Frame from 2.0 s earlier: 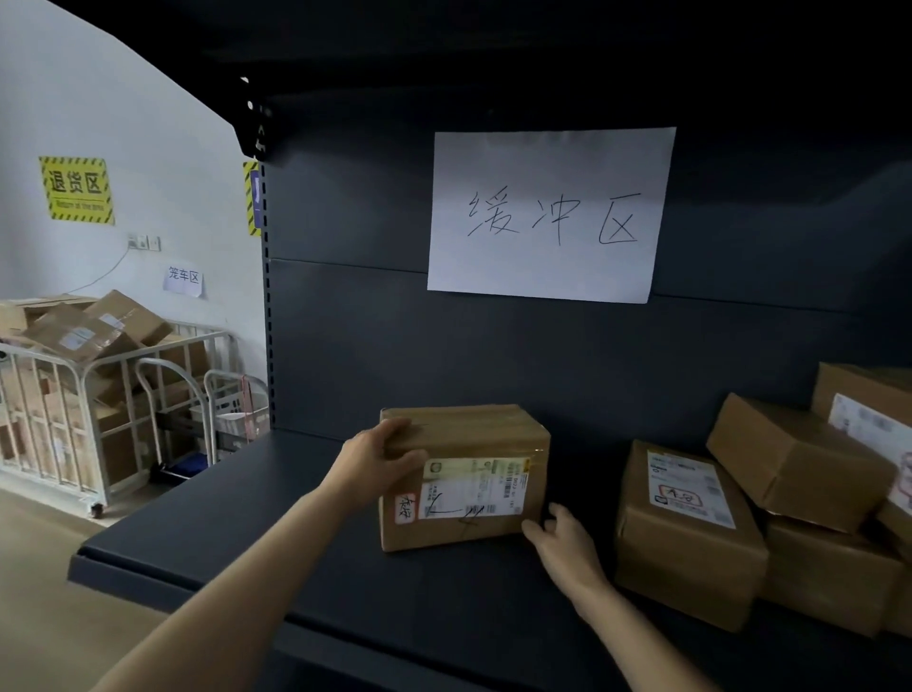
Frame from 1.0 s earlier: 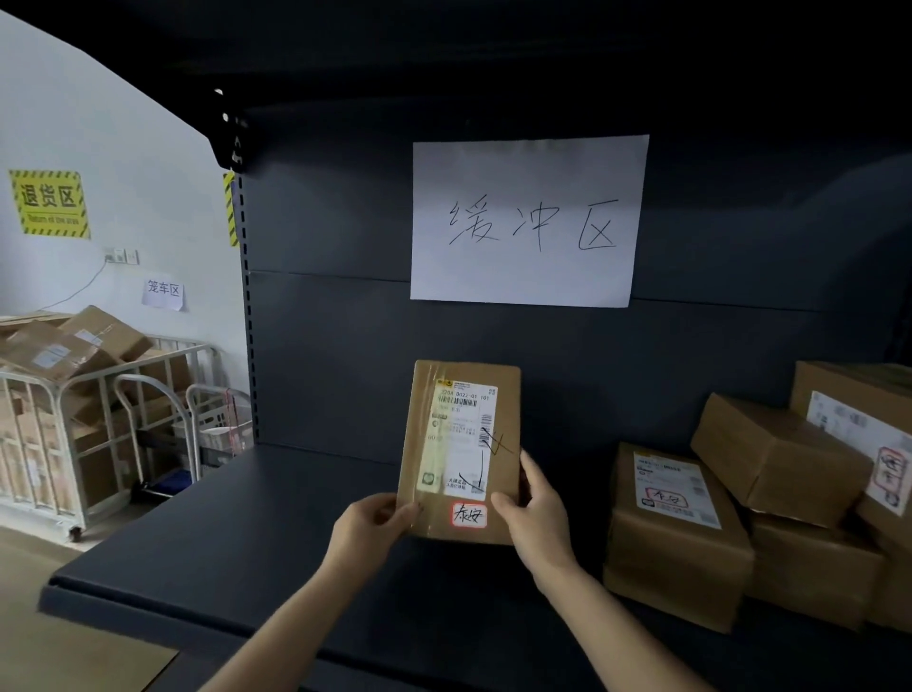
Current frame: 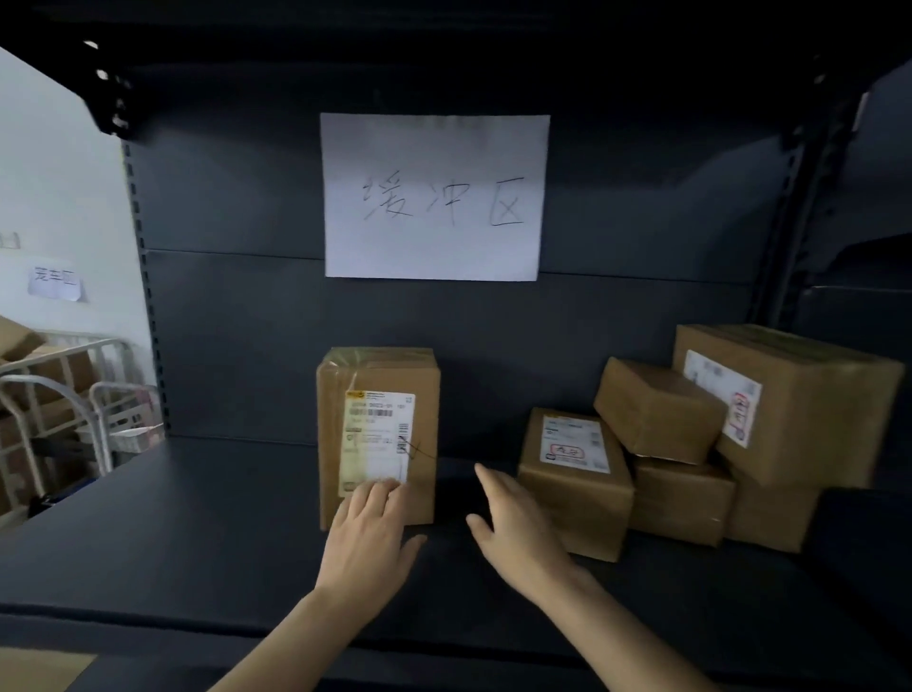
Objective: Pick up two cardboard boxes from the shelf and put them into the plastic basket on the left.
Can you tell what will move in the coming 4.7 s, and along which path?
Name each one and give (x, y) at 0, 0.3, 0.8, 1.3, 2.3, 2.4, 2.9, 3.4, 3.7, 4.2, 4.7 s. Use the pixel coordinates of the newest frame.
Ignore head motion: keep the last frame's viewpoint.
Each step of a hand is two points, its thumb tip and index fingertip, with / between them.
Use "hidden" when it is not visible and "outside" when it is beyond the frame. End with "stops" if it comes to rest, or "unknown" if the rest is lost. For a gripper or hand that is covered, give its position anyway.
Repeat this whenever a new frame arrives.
large cardboard box with yellowish tape and scribbled label: (379, 437) (379, 437) (379, 437) (379, 437) (379, 437) (379, 437) (379, 437) (382, 433) (386, 423) (316, 436) outside
medium cardboard box with white label: (576, 478) (576, 478) (574, 477) (513, 473) (521, 458) (523, 459) (497, 443) (489, 437) (496, 437) (450, 431) (240, 453)
left hand: (425, 528)/(412, 483) (510, 523)/(499, 459) (538, 505)/(522, 440) (475, 456)/(460, 461) (470, 535)/(460, 487) (468, 534)/(457, 485) (343, 515)/(313, 486) (359, 523)/(343, 453) (349, 512)/(342, 443) (282, 542)/(271, 467) outside
right hand: (468, 504)/(475, 447) (582, 506)/(589, 453) (593, 503)/(604, 478) (549, 464)/(540, 476) (541, 543)/(559, 500) (539, 538)/(563, 488) (504, 511)/(532, 465) (491, 512)/(519, 451) (491, 514)/(514, 462) (451, 510)/(472, 444) (252, 549)/(270, 490)

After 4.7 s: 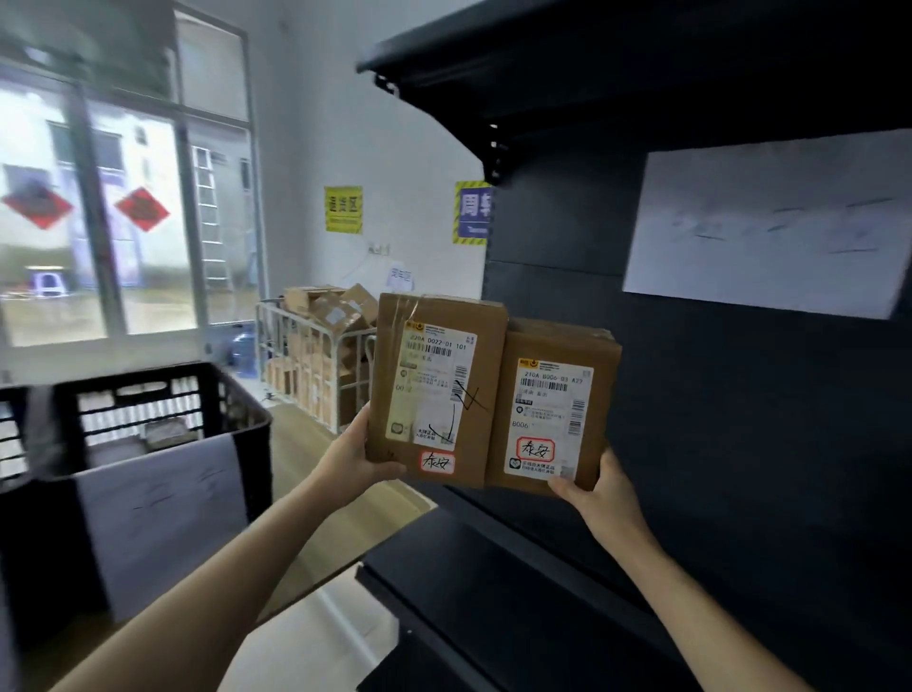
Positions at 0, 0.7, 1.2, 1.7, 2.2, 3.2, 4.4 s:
large cardboard box with yellowish tape and scribbled label: (436, 390) outside outside outside outside outside outside
medium cardboard box with white label: (553, 408) (142, 370) outside outside outside outside outside
left hand: (403, 474)/(395, 406) outside outside outside outside outside outside
right hand: (547, 478)/(566, 442) (167, 439)/(191, 388) outside/(9, 386) outside outside outside outside

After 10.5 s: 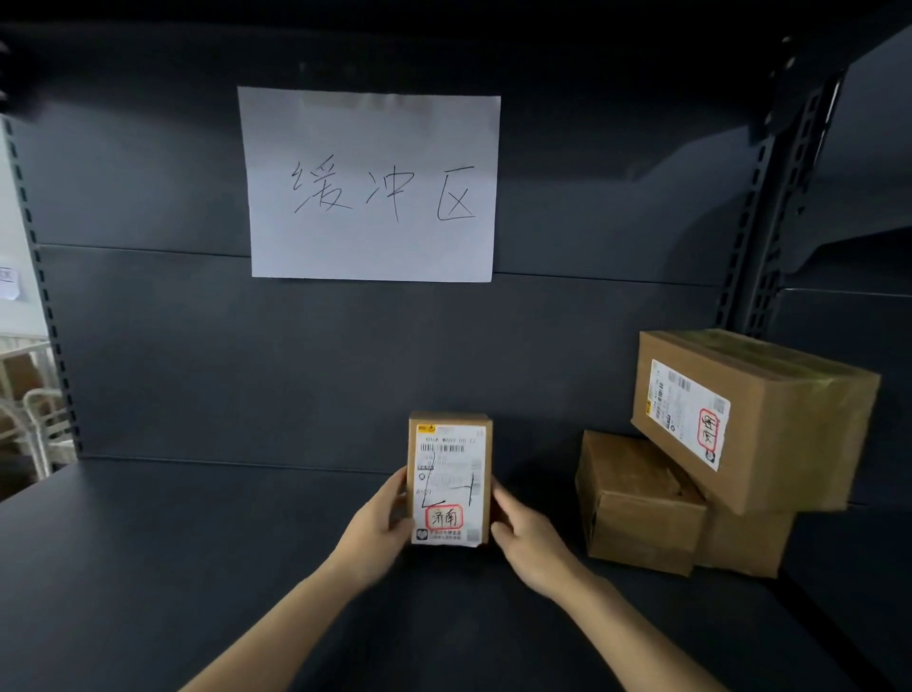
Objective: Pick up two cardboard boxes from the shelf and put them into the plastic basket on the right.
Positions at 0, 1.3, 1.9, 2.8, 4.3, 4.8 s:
small cardboard box with scribbled label: (449, 479) (417, 476) (417, 476) (417, 476) (417, 476) (392, 461)
large cardboard box with taped top and white label: (751, 419) (751, 419) (747, 421) (676, 352) (501, 459) (494, 444)
left hand: (417, 521)/(429, 468) (616, 516)/(590, 461) (701, 407)/(688, 428) (672, 453)/(606, 374) (382, 525)/(351, 486) (381, 527)/(367, 461)
right hand: (491, 521)/(483, 468) (721, 515)/(720, 463) (814, 365)/(820, 344) (706, 491)/(750, 401) (514, 536)/(548, 479) (498, 520)/(523, 474)

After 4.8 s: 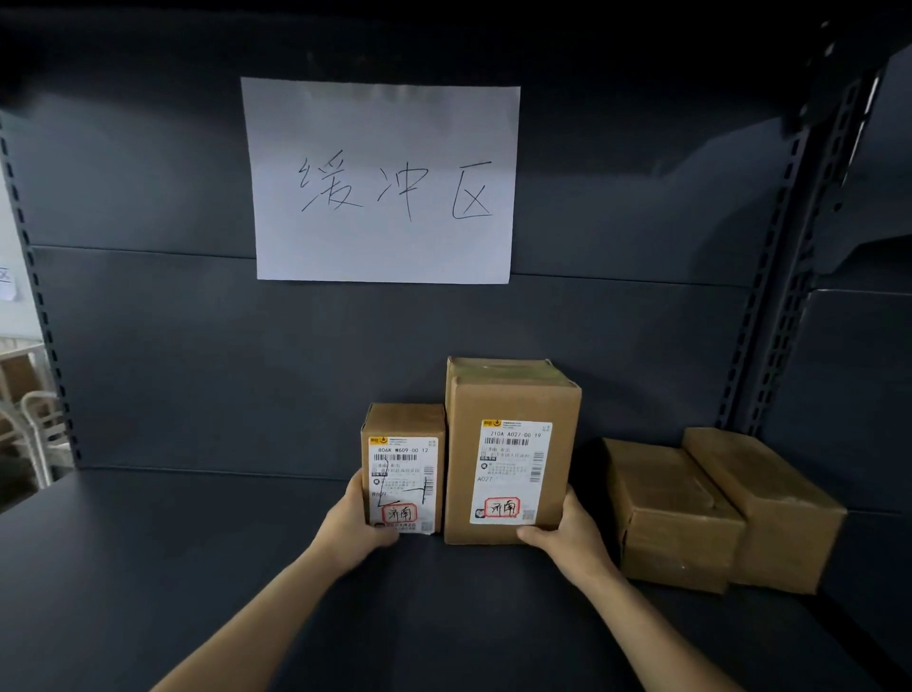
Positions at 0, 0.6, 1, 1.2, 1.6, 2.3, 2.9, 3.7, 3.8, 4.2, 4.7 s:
small cardboard box with scribbled label: (403, 469) (351, 472) (178, 533) outside hidden hidden hidden hidden hidden hidden hidden
large cardboard box with taped top and white label: (510, 452) (480, 443) (357, 471) (225, 500) outside hidden hidden outside outside outside outside
left hand: (395, 541)/(378, 471) (348, 553)/(328, 481) (174, 637)/(138, 554) outside unknown
right hand: (517, 533)/(542, 484) (494, 524)/(510, 468) (374, 571)/(390, 506) (262, 605)/(281, 543) outside unknown

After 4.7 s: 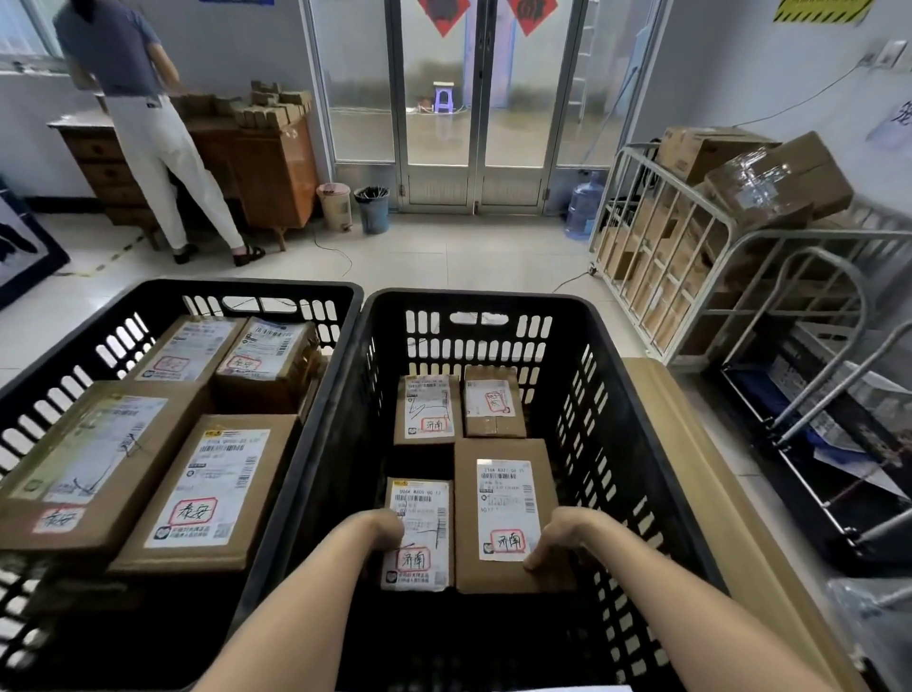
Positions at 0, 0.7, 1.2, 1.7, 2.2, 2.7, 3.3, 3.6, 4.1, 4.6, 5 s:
left hand: (394, 533)/(398, 536) (416, 562)/(401, 474) (400, 525)/(406, 476) (426, 546)/(417, 468) (466, 560)/(462, 477) outside/(656, 644) unknown
right hand: (525, 564)/(547, 534) (515, 561)/(523, 470) (519, 560)/(509, 481) (510, 556)/(512, 483) (525, 590)/(544, 521) outside unknown

